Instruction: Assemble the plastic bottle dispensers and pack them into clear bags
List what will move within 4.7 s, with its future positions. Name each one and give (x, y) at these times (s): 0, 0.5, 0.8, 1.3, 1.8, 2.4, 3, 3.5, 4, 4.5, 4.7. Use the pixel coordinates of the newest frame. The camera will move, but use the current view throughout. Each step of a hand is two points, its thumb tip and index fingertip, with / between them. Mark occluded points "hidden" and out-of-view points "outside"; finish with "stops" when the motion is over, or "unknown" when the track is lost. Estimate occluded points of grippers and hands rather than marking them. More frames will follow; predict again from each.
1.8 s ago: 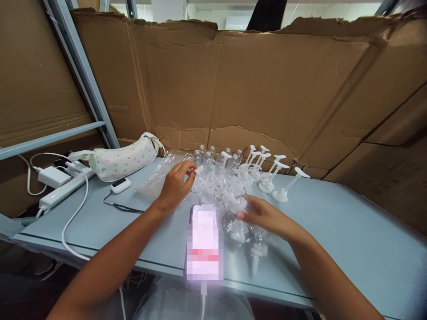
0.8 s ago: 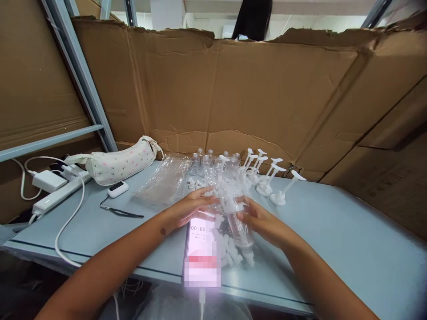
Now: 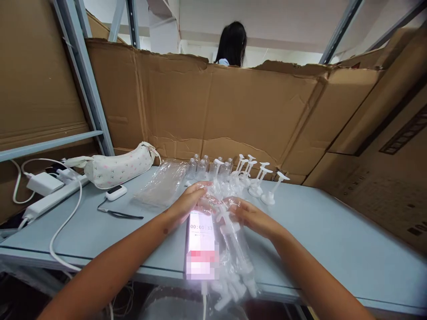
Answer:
clear bag filled with dispenser parts: (230, 244) (234, 256) (232, 258) (232, 242) (238, 256) (229, 243) (221, 208) (350, 195) (336, 221) (352, 233) (352, 233)
left hand: (212, 190)/(213, 184) (211, 192)/(213, 188) (208, 193)/(210, 194) (206, 189)/(207, 177) (212, 195)/(210, 197) (211, 194)/(205, 199) (199, 179)/(197, 169) (199, 205)/(202, 206) (200, 204)/(202, 205) (204, 198)/(204, 196) (198, 191)/(204, 184)
right hand: (229, 204)/(221, 204) (234, 196)/(230, 186) (238, 196)/(237, 196) (227, 190)/(228, 185) (220, 193)/(220, 188) (228, 238)/(230, 191) (230, 215)/(234, 190) (348, 201)/(399, 191) (337, 209)/(338, 208) (247, 174)/(246, 172) (229, 175)/(232, 171)

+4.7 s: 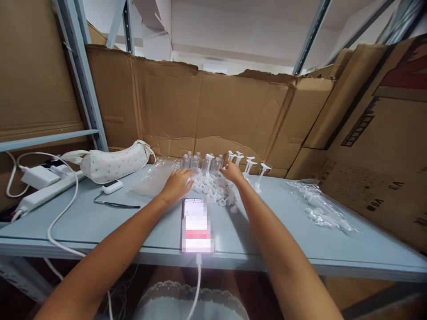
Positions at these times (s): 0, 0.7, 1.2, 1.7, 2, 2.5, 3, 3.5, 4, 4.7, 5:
clear ribbed dispenser bottle: (220, 164) (227, 151) (208, 178) (212, 182) (211, 182) (211, 177) (208, 180) (208, 180) (207, 180) (213, 182) (212, 180)
small white nozzle: hidden (186, 172) (191, 174) (193, 182) (192, 178) (191, 179) (190, 181) (189, 177) (192, 177) (193, 185) (188, 180)
left hand: (192, 181)/(198, 175) (192, 174)/(190, 171) (196, 176)/(198, 173) (202, 186)/(202, 180) (199, 183)/(199, 177) (197, 183)/(197, 178) (197, 185)/(196, 179) (196, 180)/(196, 175) (194, 176)/(194, 181) (200, 181)/(193, 184) (199, 184)/(193, 180)
right hand: (220, 169)/(223, 166) (223, 151)/(230, 150) (204, 184)/(203, 173) (217, 171)/(216, 171) (218, 173)/(217, 169) (218, 172)/(219, 173) (218, 173)/(220, 176) (218, 173)/(218, 178) (215, 174)/(215, 179) (214, 188)/(215, 176) (212, 185)/(214, 176)

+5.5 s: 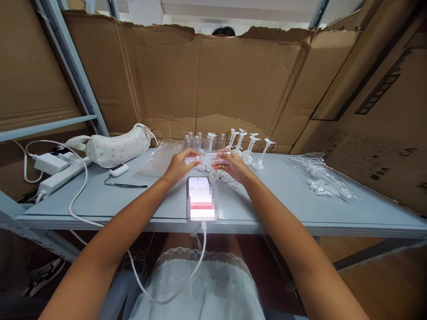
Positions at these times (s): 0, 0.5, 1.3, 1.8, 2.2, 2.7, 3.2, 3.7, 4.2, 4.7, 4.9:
clear ribbed dispenser bottle: (211, 159) (214, 158) (212, 160) (212, 162) (210, 163) (207, 164) (207, 163) (207, 164) (209, 162) (206, 152) (199, 152)
left hand: (202, 163)/(200, 157) (203, 160)/(198, 159) (203, 164)/(202, 159) (202, 163)/(202, 158) (200, 158)/(196, 164) (199, 162)/(195, 168) (200, 168)/(197, 162) (198, 168)/(198, 163) (197, 169)/(197, 165) (195, 160)/(195, 155) (189, 157)/(187, 155)
right hand: (217, 153)/(219, 154) (214, 161)/(217, 154) (217, 151)/(216, 158) (217, 149)/(215, 162) (215, 153)/(216, 159) (212, 156)/(215, 161) (212, 154)/(216, 159) (211, 156)/(215, 160) (208, 166)/(212, 158) (212, 144)/(214, 149) (210, 140)/(213, 144)

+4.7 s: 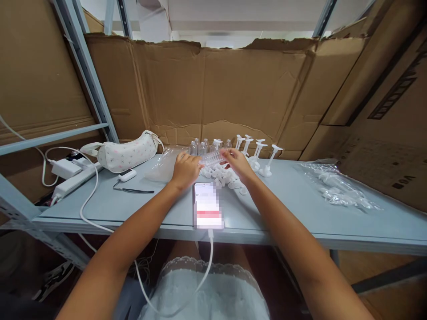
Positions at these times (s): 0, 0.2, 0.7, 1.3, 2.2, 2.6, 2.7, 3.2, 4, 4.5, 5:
clear ribbed dispenser bottle: (211, 159) (205, 158) (201, 154) (210, 156) (212, 159) (208, 161) (209, 161) (205, 161) (206, 161) (214, 153) (213, 153)
white plunger with cap: (218, 145) (216, 147) (223, 142) (232, 148) (224, 152) (223, 153) (223, 154) (221, 153) (220, 157) (233, 151) (231, 151)
small white nozzle: (199, 163) (191, 161) (188, 157) (192, 161) (196, 166) (194, 169) hidden hidden hidden (194, 156) (193, 158)
left hand: (201, 166)/(201, 162) (195, 164)/(193, 161) (191, 159)/(189, 160) (198, 162)/(199, 161) (208, 168)/(209, 159) (205, 172)/(206, 155) (204, 170)/(206, 153) (202, 170)/(204, 154) (199, 169)/(204, 154) (181, 176)/(175, 166) (179, 183)/(175, 182)
right hand: (218, 151)/(220, 156) (216, 147)/(219, 151) (218, 147)/(216, 150) (232, 141)/(233, 147) (222, 147)/(219, 151) (219, 146)/(217, 154) (219, 145)/(217, 154) (218, 144)/(219, 156) (223, 146)/(224, 156) (232, 143)/(234, 150) (230, 144)/(233, 151)

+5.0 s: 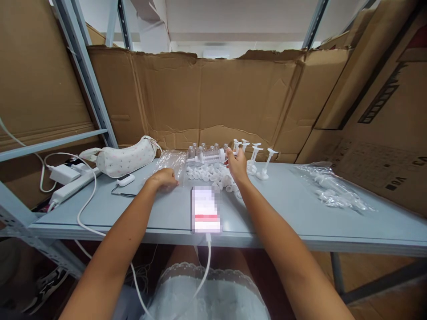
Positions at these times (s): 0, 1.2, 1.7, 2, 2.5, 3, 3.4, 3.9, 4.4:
clear ribbed dispenser bottle: (211, 156) (209, 169) (201, 167) (200, 168) (201, 170) (199, 170) (207, 160) (207, 159) (205, 165)
white plunger with cap: (228, 155) (215, 166) (214, 166) (213, 166) (214, 165) (213, 166) (227, 153) (225, 154) (213, 159)
small white nozzle: (191, 161) (197, 169) (182, 171) (178, 173) (179, 181) (175, 180) (185, 167) (190, 165) hidden
clear plastic packing bag: hidden hidden hidden hidden hidden hidden (174, 174) (179, 176) (191, 179)
left hand: (178, 186)/(174, 185) (198, 173)/(199, 165) unknown

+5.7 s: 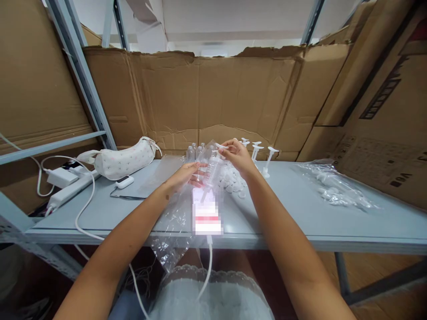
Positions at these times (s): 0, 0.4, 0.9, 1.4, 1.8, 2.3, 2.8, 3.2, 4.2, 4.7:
clear ribbed dispenser bottle: (209, 173) (200, 180) (203, 180) (200, 181) (223, 160) (225, 159) (216, 160) (204, 175) (232, 162) (231, 165)
white plunger with cap: (217, 153) (208, 158) (198, 159) (196, 161) (225, 141) (229, 139) (220, 142) (204, 152) (228, 144) (225, 149)
clear plastic packing bag: (204, 180) (197, 180) (199, 169) (198, 171) (222, 153) (225, 151) (218, 154) (203, 164) (226, 156) (225, 162)
empty clear plastic bag: (173, 236) (171, 237) (173, 235) (172, 237) (172, 232) (178, 171) (171, 174) (158, 175) stops
left hand: (204, 162)/(208, 167) (194, 155)/(201, 160) (184, 147)/(196, 149) (185, 152)/(194, 152) (194, 182)/(191, 179) (163, 153)/(166, 152) (179, 149)/(181, 150) (204, 166)/(199, 168) (200, 168)/(194, 175) (199, 179)/(200, 169)
right hand: (218, 148)/(223, 148) (210, 156)/(210, 154) (208, 156)/(214, 143) (194, 164)/(197, 157) (226, 142)/(224, 145) (230, 141)/(226, 143) (219, 147)/(218, 150) (200, 162)/(199, 162) (226, 150)/(228, 147) (226, 154)/(226, 152)

